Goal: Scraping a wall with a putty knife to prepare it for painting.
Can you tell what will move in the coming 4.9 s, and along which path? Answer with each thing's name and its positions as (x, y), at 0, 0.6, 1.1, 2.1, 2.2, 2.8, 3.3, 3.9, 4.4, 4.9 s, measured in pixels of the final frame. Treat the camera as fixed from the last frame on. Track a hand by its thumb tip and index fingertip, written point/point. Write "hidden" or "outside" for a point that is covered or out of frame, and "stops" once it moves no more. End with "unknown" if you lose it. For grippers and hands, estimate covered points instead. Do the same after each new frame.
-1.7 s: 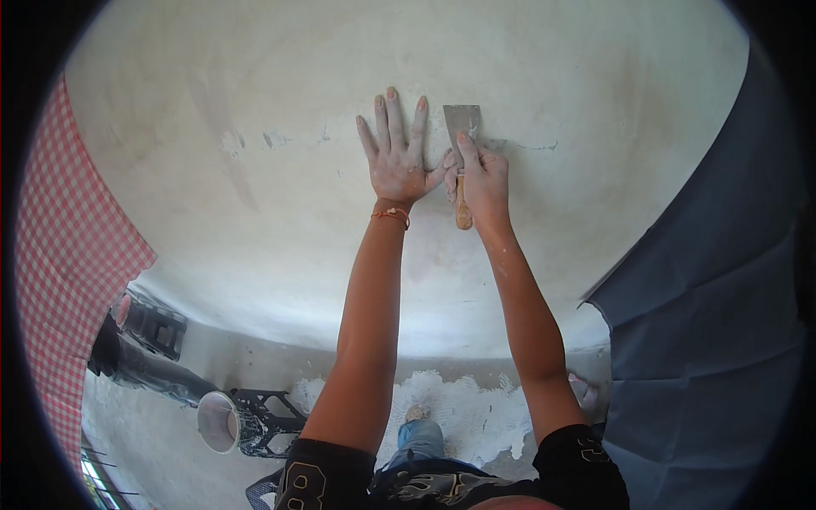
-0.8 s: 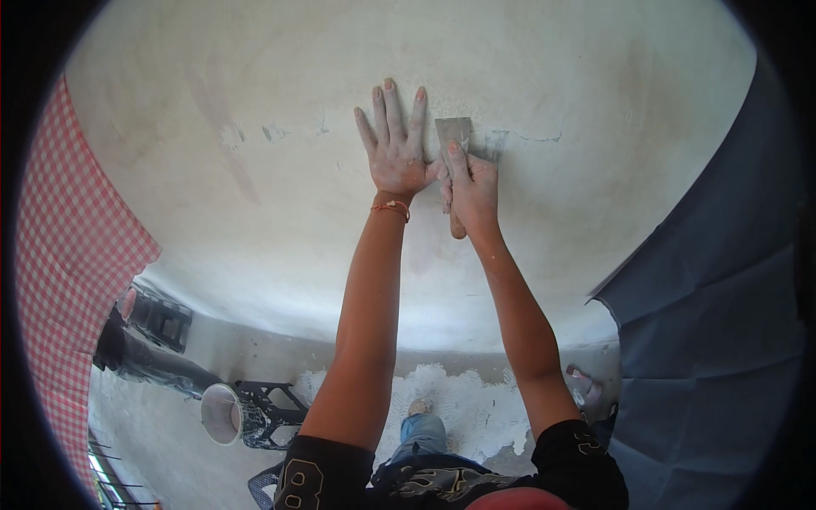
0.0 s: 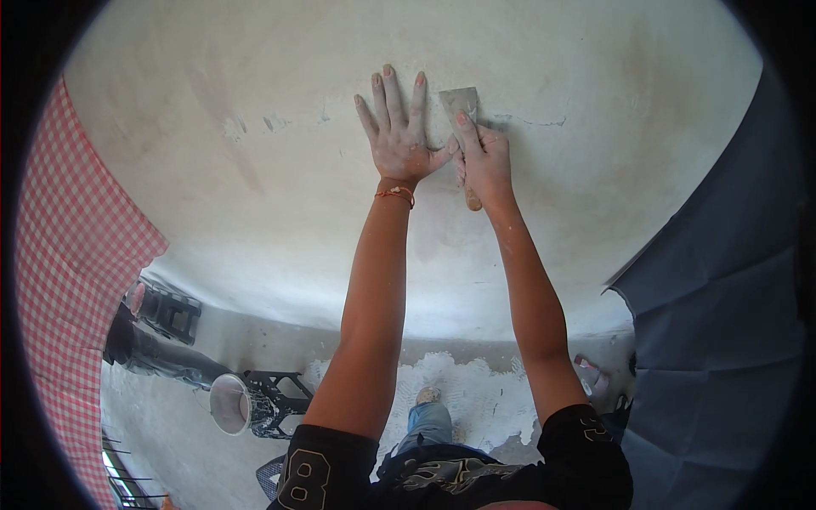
metal putty knife with wooden handle: (464, 133) (456, 126) (471, 134) (465, 152) (470, 162) (474, 168) (460, 148) (445, 131) (410, 107) (399, 110)
right hand: (460, 115)/(453, 151) (451, 104)/(445, 142) (457, 109)/(454, 149) (459, 129)/(454, 170) (464, 141)/(457, 181) (470, 148)/(464, 186) (454, 123)/(450, 163) (437, 104)/(435, 143) (402, 88)/(406, 127) (387, 86)/(394, 126)

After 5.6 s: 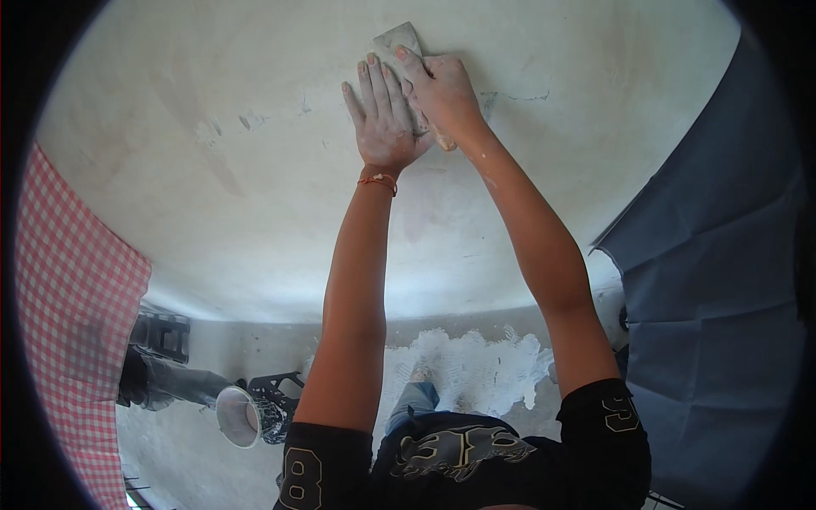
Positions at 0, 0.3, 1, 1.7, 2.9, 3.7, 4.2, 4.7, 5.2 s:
metal putty knife with wooden handle: (414, 71) (411, 81) (391, 132) (434, 105) (434, 110) (417, 86) (399, 109) (402, 101) (412, 104)
left hand: (436, 110)/(387, 64) (426, 109)/(383, 67) (388, 141)/(409, 165) (434, 115)/(444, 138) (433, 114)/(443, 137) (415, 99)/(434, 124) (390, 109)/(406, 144) (393, 106)/(409, 142) (402, 105)/(418, 140)
right hand: (404, 53)/(414, 95) (400, 67)/(405, 107) (404, 92)/(402, 81) (467, 28)/outside unknown

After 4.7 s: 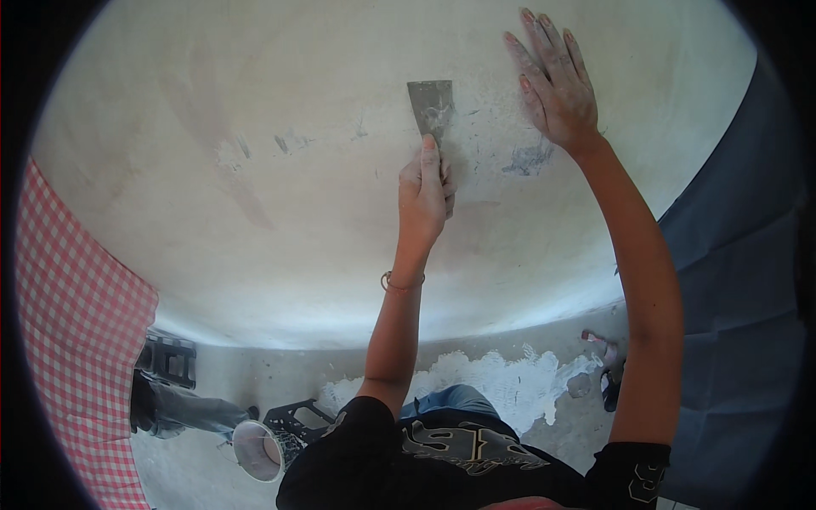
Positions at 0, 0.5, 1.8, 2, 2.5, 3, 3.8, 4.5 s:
metal putty knife with wooden handle: (432, 134) (444, 137) (425, 122) (427, 138) (412, 120) (414, 119) (417, 131) (517, 132)
left hand: (423, 140)/(441, 180) (433, 138)/(450, 177) (418, 130)/(438, 163) (416, 134)/(435, 167) (406, 129)/(424, 162) (400, 119)/(420, 154) (414, 136)/(445, 164) (481, 82)/(467, 34)

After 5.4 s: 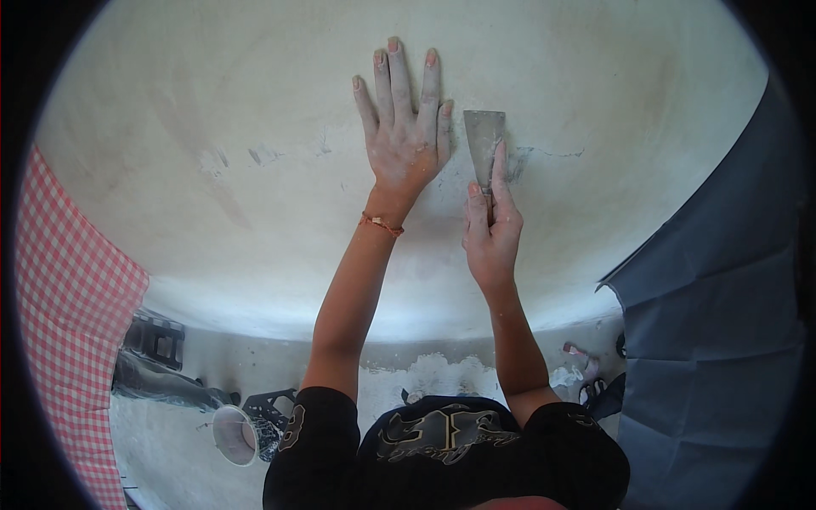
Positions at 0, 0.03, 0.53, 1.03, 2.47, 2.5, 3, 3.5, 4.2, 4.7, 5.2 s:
left hand: (448, 102)/(433, 54) (448, 103)/(433, 55) (447, 113)/(429, 65) (443, 112)/(426, 64) (468, 182)/(423, 94) (468, 183)/(423, 94) (466, 179)/(418, 88) (464, 178)/(412, 86) (459, 177)/(410, 87) (461, 175)/(413, 85) (466, 178)/(417, 86)

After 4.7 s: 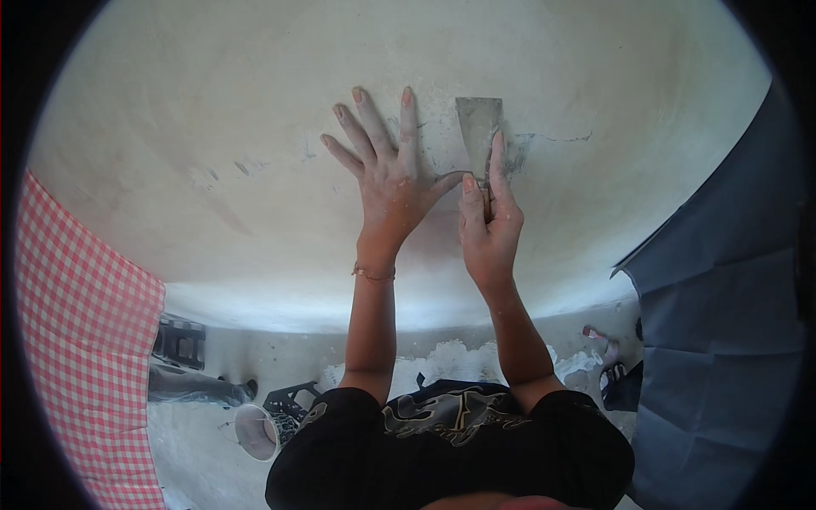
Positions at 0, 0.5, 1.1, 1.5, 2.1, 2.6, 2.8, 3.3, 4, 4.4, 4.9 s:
metal putty knife with wooden handle: (479, 154) (483, 158) (479, 159) (466, 177) (450, 186) (444, 176) (433, 180) (440, 169) (409, 185) (410, 173) (409, 167)
left hand: (464, 173)/(411, 94) (469, 176)/(414, 94) (465, 173)/(411, 93) (458, 174)/(409, 93) (423, 153)/(403, 93) (428, 147)/(386, 93) (425, 150)/(384, 98) (427, 199)/(387, 144) (407, 182)/(417, 215) (410, 175)/(414, 207) (408, 165)/(414, 196)
right hand: (469, 187)/(496, 145) (472, 188)/(501, 148) (468, 186)/(498, 143) (458, 190)/(487, 144) (444, 209)/(466, 163) (437, 201)/(458, 152) (427, 204)/(450, 156) (439, 197)/(455, 147) (483, 113)/(493, 58) (435, 62)/(423, 5) (406, 90)/outside

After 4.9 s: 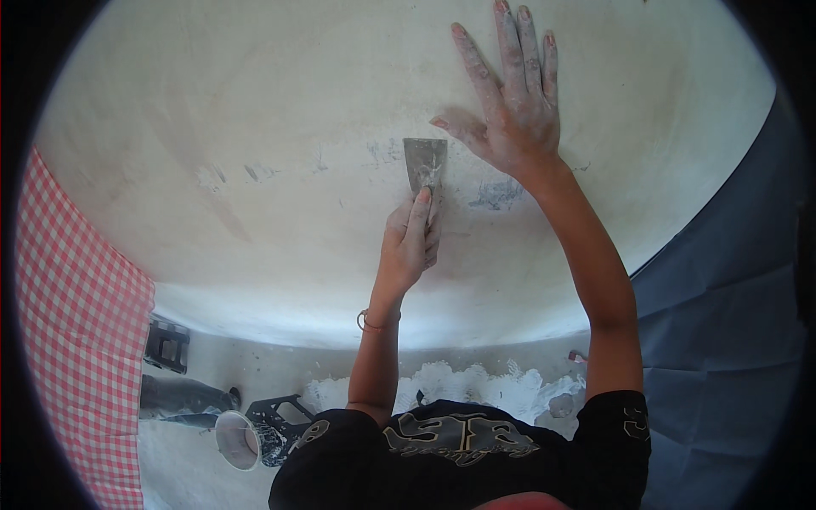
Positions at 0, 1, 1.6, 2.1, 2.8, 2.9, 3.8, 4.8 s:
metal putty knife with wooden handle: (426, 189) (411, 188) (413, 174) (388, 177) (398, 199) (417, 172) (500, 210) (488, 215)
left hand: (425, 187)/(429, 217) (410, 188)/(419, 220) (411, 174)/(422, 210) (389, 175)/(395, 209) (397, 191)/(405, 227) (413, 176)/(422, 214) (461, 155)/(447, 116) (459, 151)/(461, 107)
right hand: (436, 114)/(461, 23) (417, 150)/(408, 50) (420, 139)/(414, 47) (391, 139)/(400, 42) (398, 171)/(398, 92) (417, 172)/(414, 113) (492, 246)/(504, 213) (479, 245)/(494, 206)

